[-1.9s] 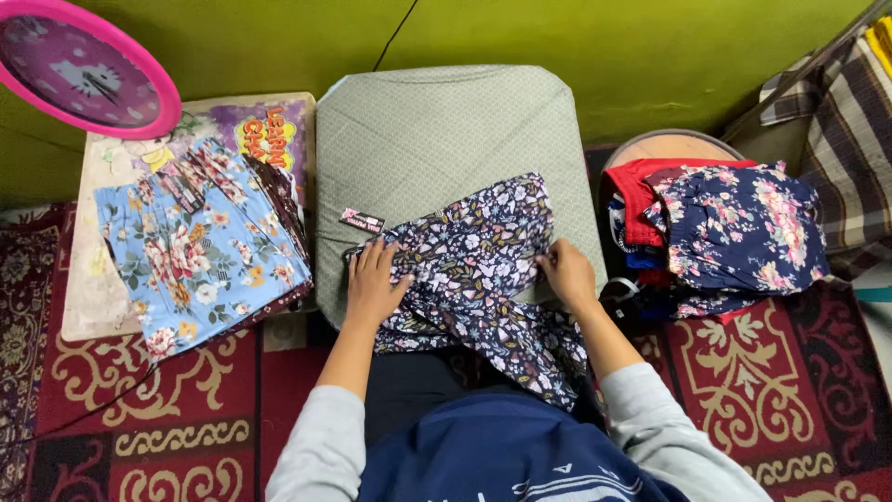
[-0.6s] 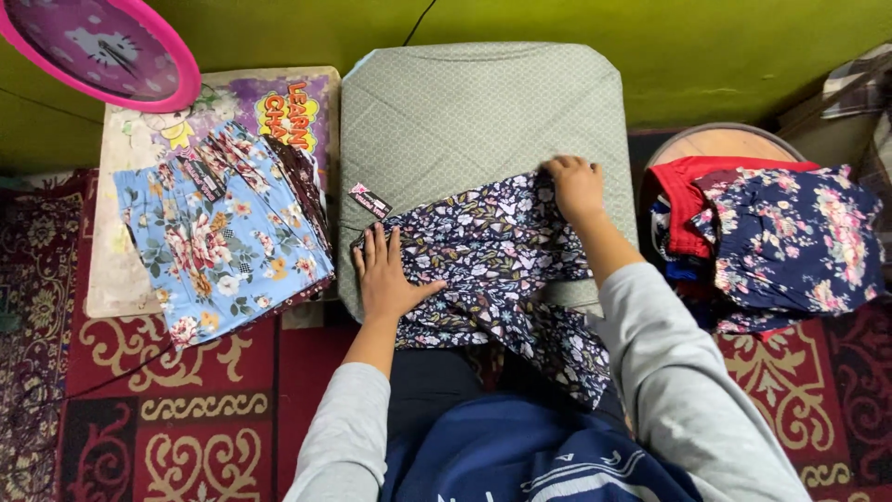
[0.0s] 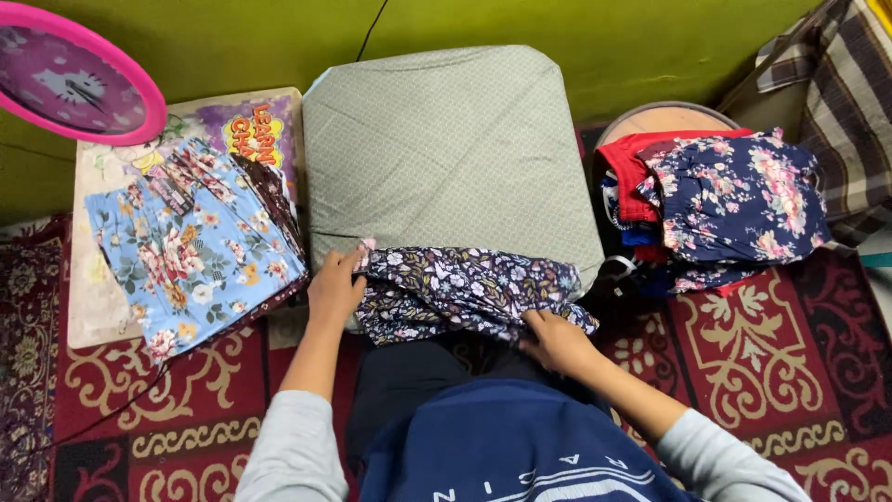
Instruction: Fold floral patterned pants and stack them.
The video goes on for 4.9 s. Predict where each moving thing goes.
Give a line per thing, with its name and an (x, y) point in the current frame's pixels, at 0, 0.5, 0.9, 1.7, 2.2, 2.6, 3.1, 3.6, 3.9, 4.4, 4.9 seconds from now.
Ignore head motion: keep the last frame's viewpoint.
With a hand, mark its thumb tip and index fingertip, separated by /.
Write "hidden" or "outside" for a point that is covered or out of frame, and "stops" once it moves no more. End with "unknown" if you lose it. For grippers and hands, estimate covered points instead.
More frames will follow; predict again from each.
dark small-floral pants: (467, 293) (460, 49) (437, 170) (446, 207) (446, 204) (445, 209) (464, 225) (492, 237) (473, 243) (479, 243) (486, 247)
left hand: (364, 281)/(361, 256) (305, 113)/(270, 65) (384, 271)/(384, 243) (426, 271)/(403, 236) (426, 270)/(404, 236) (428, 271)/(406, 236) (421, 279)/(415, 259) (430, 265)/(406, 226) (431, 269)/(402, 225) (432, 268)/(402, 224) (411, 246)/(377, 212)
right hand: (523, 349)/(528, 318) (584, 81)/(626, 25) (580, 242)/(580, 235) (479, 286)/(488, 233) (465, 277)/(466, 228) (511, 154)/(500, 146) (550, 206)/(546, 206) (420, 263)/(424, 223) (498, 226)/(512, 187) (444, 235)/(438, 195) (531, 194)/(533, 176)

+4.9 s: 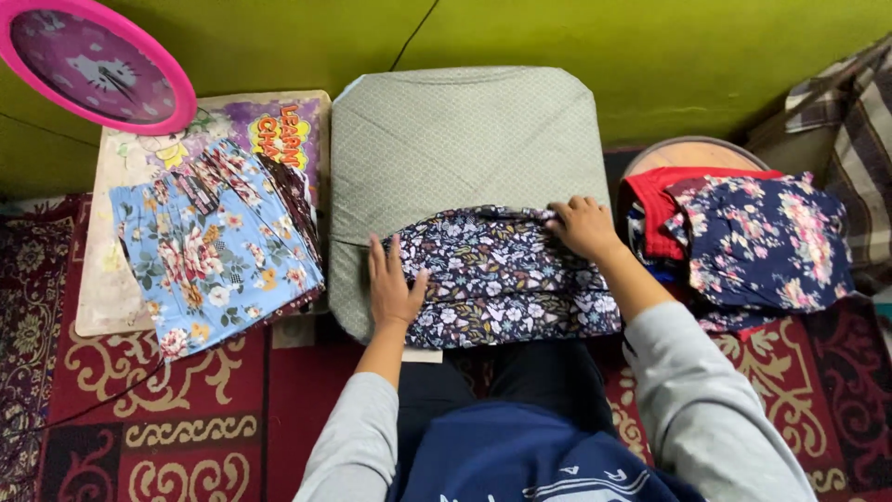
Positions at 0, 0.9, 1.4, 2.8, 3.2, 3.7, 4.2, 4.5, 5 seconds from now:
dark small-floral pants: (502, 276) (479, 141) (496, 231) (489, 161) (471, 220) (472, 246) (467, 248) (464, 246) (466, 238)
left hand: (427, 271)/(396, 234) (361, 175)/(369, 147) (407, 296)/(412, 283) (379, 243)/(387, 239) (395, 320)/(401, 314) (432, 301)/(419, 266) (438, 303)/(420, 270) (437, 302)/(421, 269) (424, 296)/(380, 263)
right hand: (550, 226)/(553, 207) (615, 142)/(619, 90) (572, 269)/(570, 242) (609, 202)/(608, 203) (615, 301)/(611, 291) (436, 351)/(435, 298) (500, 305)/(524, 251) (485, 291)/(495, 245) (400, 300)/(384, 257)

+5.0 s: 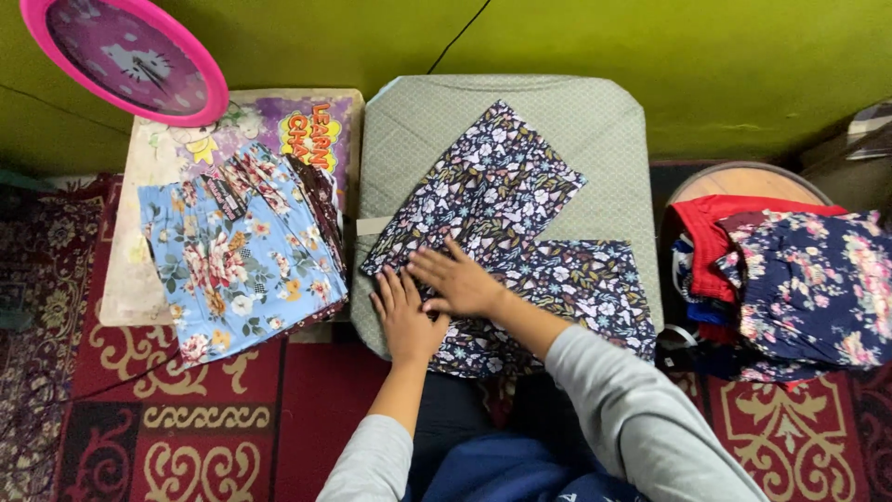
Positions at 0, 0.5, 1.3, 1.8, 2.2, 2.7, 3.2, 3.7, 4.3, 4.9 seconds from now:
dark small-floral pants: (495, 251) (490, 254) (502, 278) (515, 317) (530, 215) (506, 225) (496, 263) (505, 271) (506, 266) (501, 260)
left hand: (445, 308)/(403, 270) (451, 302)/(405, 265) (448, 300)/(403, 264) (432, 304)/(411, 264) (429, 210)/(378, 162) (421, 300)/(438, 288) (384, 351)/(400, 349) (464, 325)/(445, 284) (464, 326)/(446, 285) (452, 315)/(453, 294)
right hand: (422, 313)/(408, 266) (470, 209)/(482, 166) (549, 179)/(541, 161) (603, 333)/(598, 315) (680, 178)/(690, 156) (631, 293)/(625, 288) (648, 350)/(655, 338) (531, 321)/(547, 273) (525, 303)/(539, 259) (570, 217)/(573, 214)

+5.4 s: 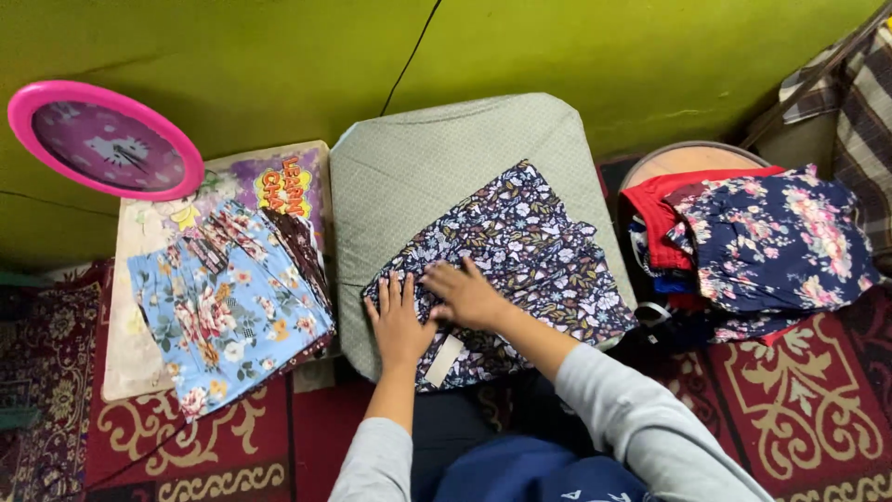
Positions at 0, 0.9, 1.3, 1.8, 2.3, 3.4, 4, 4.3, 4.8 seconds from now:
dark small-floral pants: (502, 276) (487, 272) (486, 275) (489, 276) (495, 288) (483, 269) (488, 275) (511, 283) (482, 180)
left hand: (435, 316)/(410, 276) (435, 301)/(409, 268) (413, 291)/(406, 273) (444, 331)/(438, 324) (439, 357)/(434, 354) (416, 334)/(413, 316) (411, 336)/(410, 326) (378, 329)/(382, 324) (332, 224)/(344, 201)
right hand: (426, 317)/(422, 277) (485, 275)/(491, 231) (591, 296)/(591, 286) (594, 297)/(599, 291) (628, 402)/(632, 390) (561, 219)/(561, 220) (560, 219)/(558, 220) (637, 217)/(626, 217) (625, 156)/(618, 144)

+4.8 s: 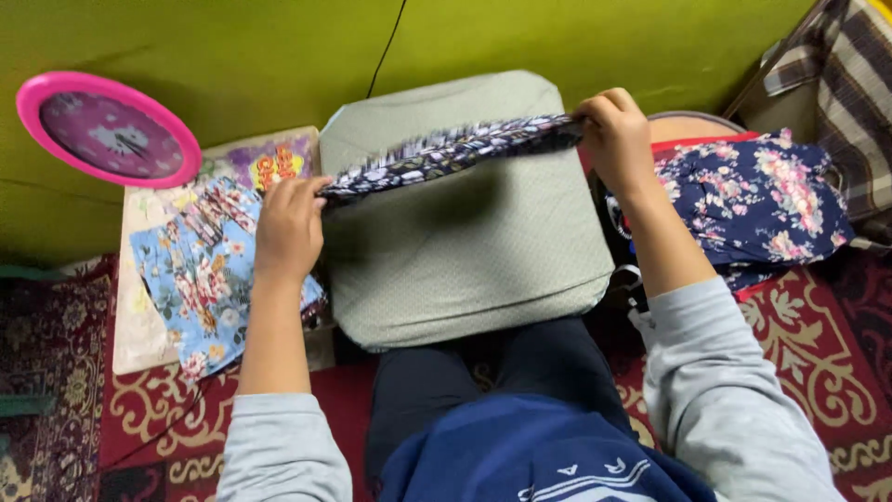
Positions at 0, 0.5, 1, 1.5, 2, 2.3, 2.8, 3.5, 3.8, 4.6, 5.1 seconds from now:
dark small-floral pants: (453, 153) (469, 245) (468, 270) (473, 271) (470, 273) (468, 271) (470, 267) (472, 265) (467, 273) (464, 266) (465, 266)
left hand: (317, 200)/(327, 178) (395, 320)/(400, 316) (427, 299)/(417, 275) (456, 304)/(419, 266) (456, 304)/(421, 266) (455, 302)/(419, 262) (451, 308)/(411, 261) (364, 273)/(345, 253) (415, 305)/(384, 274) (411, 297)/(383, 269) (393, 285)/(376, 268)
right hand: (587, 125)/(578, 113) (585, 266)/(586, 265) (509, 271)/(508, 256) (519, 277)/(533, 238) (472, 272)/(485, 222) (502, 244)/(527, 207) (575, 311)/(566, 300) (422, 330)/(415, 304) (505, 298)/(514, 250) (474, 290)/(489, 239) (446, 360)/(426, 300)

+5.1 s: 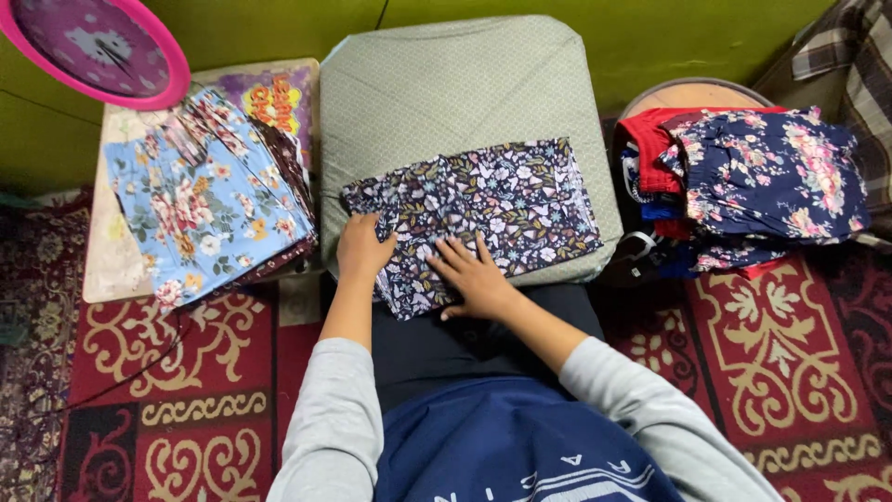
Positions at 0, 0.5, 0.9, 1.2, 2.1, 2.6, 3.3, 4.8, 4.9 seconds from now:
dark small-floral pants: (471, 220) (480, 214) (476, 211) (475, 214) (472, 216) (471, 209) (478, 239) (467, 229) (466, 224)
left hand: (394, 236)/(378, 217) (486, 139)/(489, 118) (447, 278)/(415, 221) (449, 283)/(417, 222) (446, 286)/(416, 229) (388, 285)/(394, 264) (361, 248)/(365, 234) (423, 251)/(397, 215) (425, 252)/(398, 215)
right hand: (444, 313)/(428, 250) (565, 224)/(555, 201) (487, 247)/(507, 203) (491, 262)/(511, 209) (511, 237)/(520, 186) (562, 264)/(561, 239) (614, 237)/(604, 229) (445, 252)/(456, 198) (456, 236)/(470, 184)

